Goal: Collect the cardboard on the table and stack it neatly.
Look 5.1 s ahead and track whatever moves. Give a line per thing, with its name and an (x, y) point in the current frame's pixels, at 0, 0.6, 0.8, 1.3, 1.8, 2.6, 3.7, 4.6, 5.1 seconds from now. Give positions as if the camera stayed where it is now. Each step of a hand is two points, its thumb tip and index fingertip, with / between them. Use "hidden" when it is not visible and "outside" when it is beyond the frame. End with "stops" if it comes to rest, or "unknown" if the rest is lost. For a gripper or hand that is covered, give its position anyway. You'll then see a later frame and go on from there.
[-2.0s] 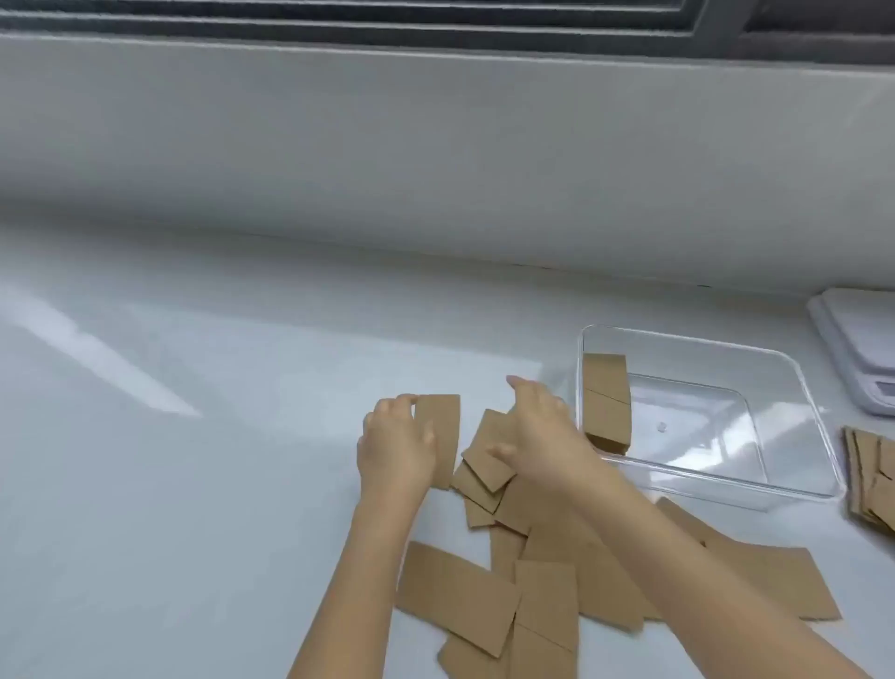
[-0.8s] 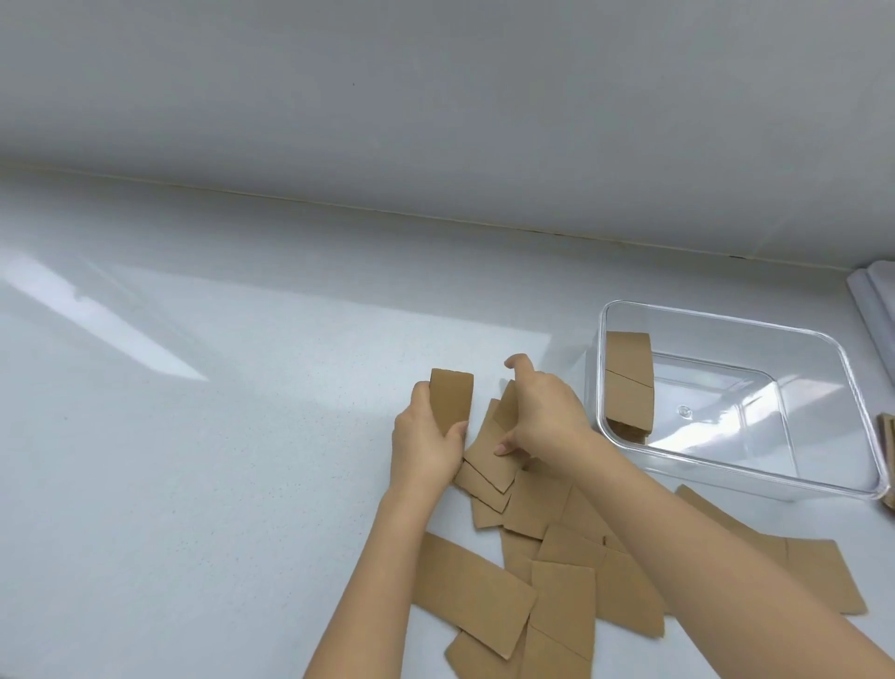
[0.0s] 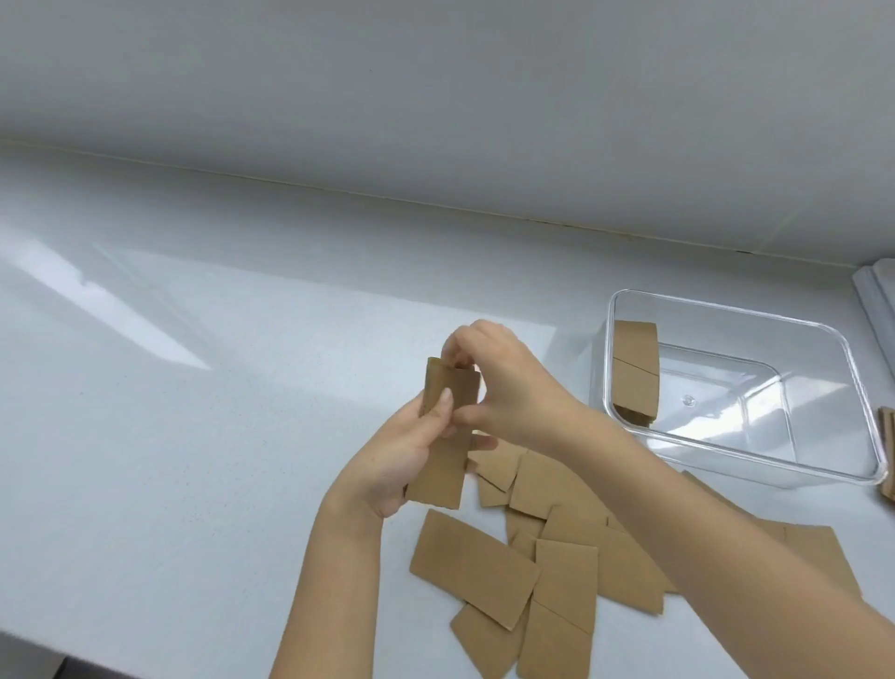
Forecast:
stack of brown cardboard sleeves: (443, 434) (418, 450) (405, 452) (365, 479) (391, 510) (417, 608) (420, 659) (389, 556) (535, 628)
brown cardboard sleeve: (496, 465) (495, 439) (493, 439) (495, 506) (485, 619) (600, 601) (568, 637) (544, 591) (645, 565)
brown cardboard sleeve: (559, 610) (559, 610) (559, 610) (559, 610) (559, 610) (559, 610) (559, 610) (497, 553) (559, 502)
brown cardboard sleeve: (489, 637) (489, 637) (489, 637) (489, 637) (489, 637) (489, 637) (489, 637) (473, 636) (527, 635)
left hand: (451, 384)/(479, 386) (415, 399)/(428, 383) (401, 403)/(413, 384) (359, 425)/(373, 404) (390, 453)/(402, 429) (417, 536)/(424, 494) (423, 581)/(423, 540) (400, 491)/(403, 458) (539, 530)/(586, 507)
right hand: (441, 424)/(445, 377) (481, 453)/(529, 386) (495, 440)/(516, 377) (461, 480)/(492, 487) (461, 578)/(472, 548) (640, 601)/(641, 606) (555, 635)/(590, 576) (526, 581)/(543, 550) (642, 577)/(619, 484)

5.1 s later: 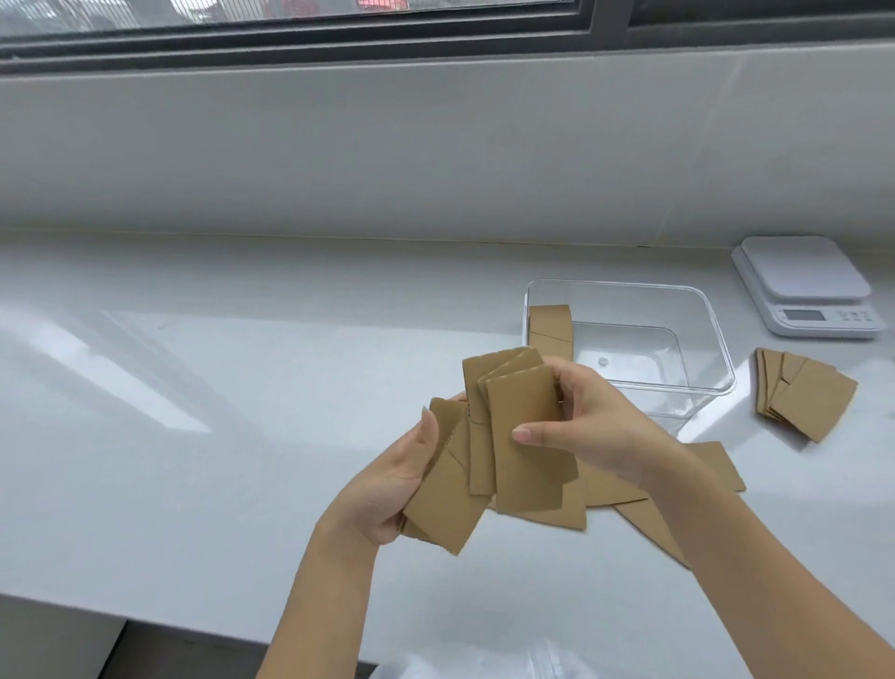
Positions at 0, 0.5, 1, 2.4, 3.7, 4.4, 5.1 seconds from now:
stack of brown cardboard sleeves: (445, 479) (456, 462) (481, 502) (449, 482) (399, 481) (391, 478) (441, 478)
brown cardboard sleeve: (526, 440) (534, 465) hidden hidden hidden hidden hidden
brown cardboard sleeve: hidden hidden hidden hidden (466, 425) (486, 463) (505, 445)
left hand: (433, 402)/(483, 406) (451, 404)/(463, 364) (508, 466)/(495, 406) (442, 419)/(450, 415) (380, 419)/(393, 414) (376, 416)/(393, 410) (419, 405)/(480, 426)
right hand: (511, 434)/(502, 386) (520, 450)/(515, 400) (478, 495)/(501, 505) (609, 491)/(606, 448) (501, 451)/(508, 429) (476, 438)/(489, 421) (451, 440)/(439, 389)

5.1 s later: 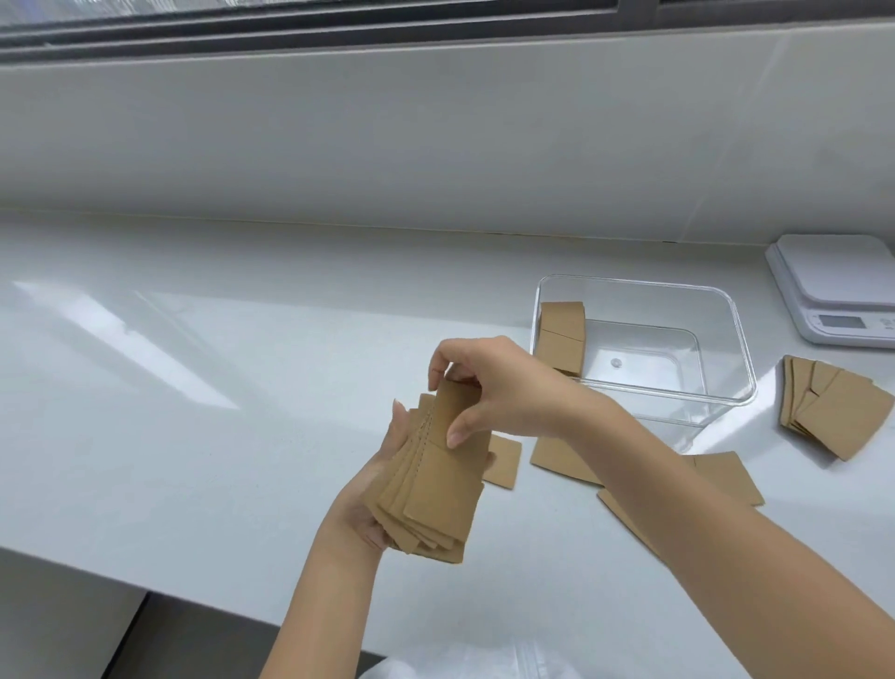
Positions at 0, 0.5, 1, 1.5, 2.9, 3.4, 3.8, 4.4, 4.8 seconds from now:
stack of brown cardboard sleeves: (431, 479) (378, 455) (418, 466) (500, 467) (492, 471) (487, 474) (482, 476) (480, 475) (478, 483)
brown cardboard sleeve: (624, 515) (624, 515) (624, 515) (624, 515) (624, 515) (624, 515) (624, 515) (626, 530) (624, 482)
brown cardboard sleeve: (498, 461) (498, 461) (507, 478) (757, 486) (640, 449) (600, 447) (655, 455) (644, 515) (676, 478)
left hand: (412, 404)/(476, 427) (349, 414)/(358, 381) (389, 411)/(418, 401) (487, 411)/(506, 394) (479, 418)/(494, 398) (476, 423)/(488, 401) (472, 423)/(484, 400) (472, 425)/(485, 404) (480, 421)/(502, 414)
right hand: (443, 441)/(433, 389) (477, 411)/(489, 389) (474, 473)/(476, 456) (723, 495)/(712, 466) (584, 482)/(579, 418) (567, 465)/(569, 419) (580, 471)/(589, 435) (606, 524)/(634, 495) (613, 498)/(627, 452)

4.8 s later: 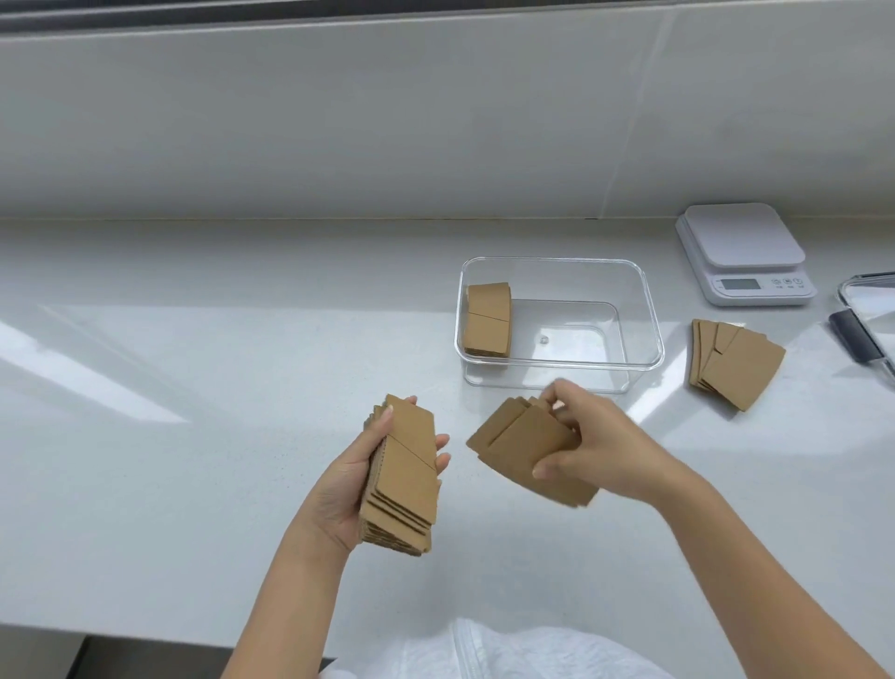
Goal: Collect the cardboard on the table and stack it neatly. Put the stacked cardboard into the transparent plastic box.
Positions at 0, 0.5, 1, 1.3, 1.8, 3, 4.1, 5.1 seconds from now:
stack of brown cardboard sleeves: (401, 473) (422, 500) (421, 460) (421, 453) (415, 449) (535, 436) (757, 348) (734, 377)
fanned bunch of cardboard sleeves: (736, 363) (736, 363) (736, 363) (736, 363) (736, 363) (736, 363) (736, 363) (810, 351)
brown cardboard sleeve: (569, 427) (569, 427) (569, 427) (569, 427) (550, 430) hidden hidden hidden
right hand: (533, 472)/(542, 426) (465, 475)/(425, 439) (456, 428)/(440, 329) (568, 426)/(586, 403) (563, 443)/(567, 418) (562, 390)/(517, 383) (759, 329)/(748, 333) (726, 358)/(740, 369)

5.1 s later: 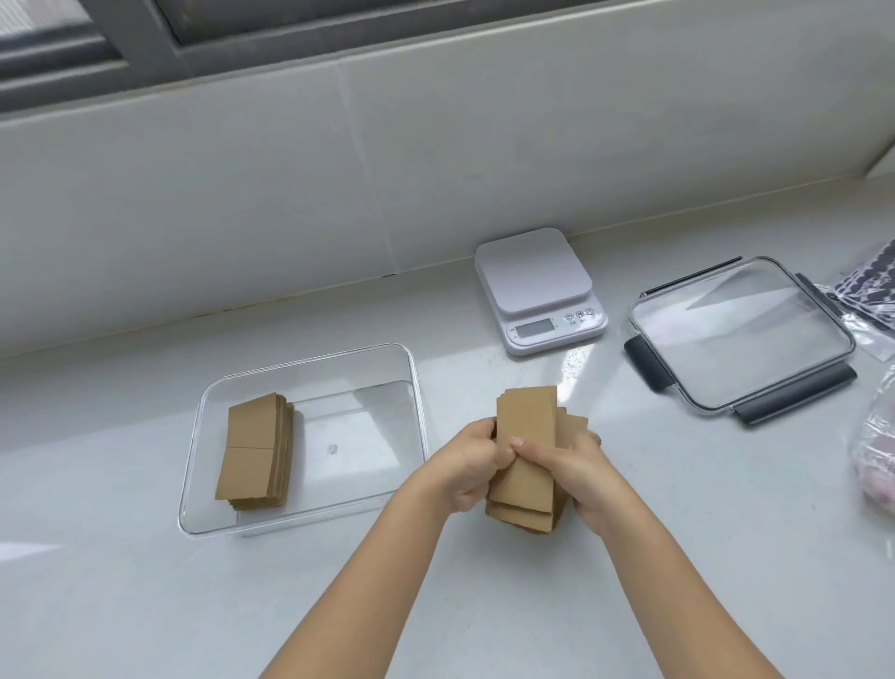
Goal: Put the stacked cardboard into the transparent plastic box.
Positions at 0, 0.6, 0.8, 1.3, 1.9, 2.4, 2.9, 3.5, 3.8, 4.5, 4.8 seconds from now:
stack of brown cardboard sleeves: (526, 456) (431, 579) (374, 596) (393, 597) (366, 594) (401, 579) (370, 602) (376, 579) (391, 583) (359, 593) (320, 569)
left hand: (512, 451)/(533, 434) (435, 649)/(398, 505) (393, 625)/(337, 501) (406, 610)/(362, 553) (360, 636)/(352, 554) (409, 601)/(388, 502) (409, 643)/(335, 540) (406, 617)/(332, 508) (412, 610)/(365, 533) (340, 594)/(357, 546) (300, 567)/(335, 528)
right hand: (506, 443)/(542, 433) (416, 653)/(434, 556) (394, 603)/(374, 544) (411, 593)/(384, 559) (357, 668)/(344, 575) (376, 634)/(368, 554) (399, 626)/(379, 557) (370, 643)/(357, 553) (374, 656)/(364, 562) (316, 637)/(306, 574) (268, 616)/(313, 524)

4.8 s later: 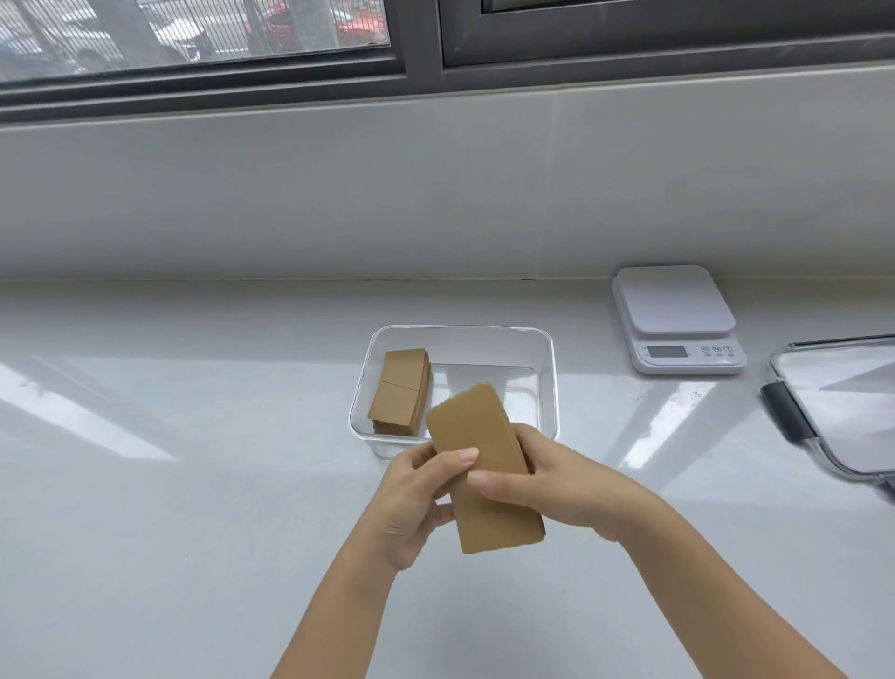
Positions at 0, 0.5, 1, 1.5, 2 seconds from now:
stack of brown cardboard sleeves: (484, 469) (461, 407) (523, 431) (524, 449) (558, 456)
transparent plastic box: (454, 389) (453, 391) (476, 444) stops
left hand: (479, 456)/(487, 450) (451, 399)/(458, 393) (526, 419)/(510, 425) (527, 436)/(493, 434) (560, 438)/(550, 421)
right hand: (465, 474)/(472, 441) (553, 359)/(546, 377) (588, 413)/(582, 435) stops

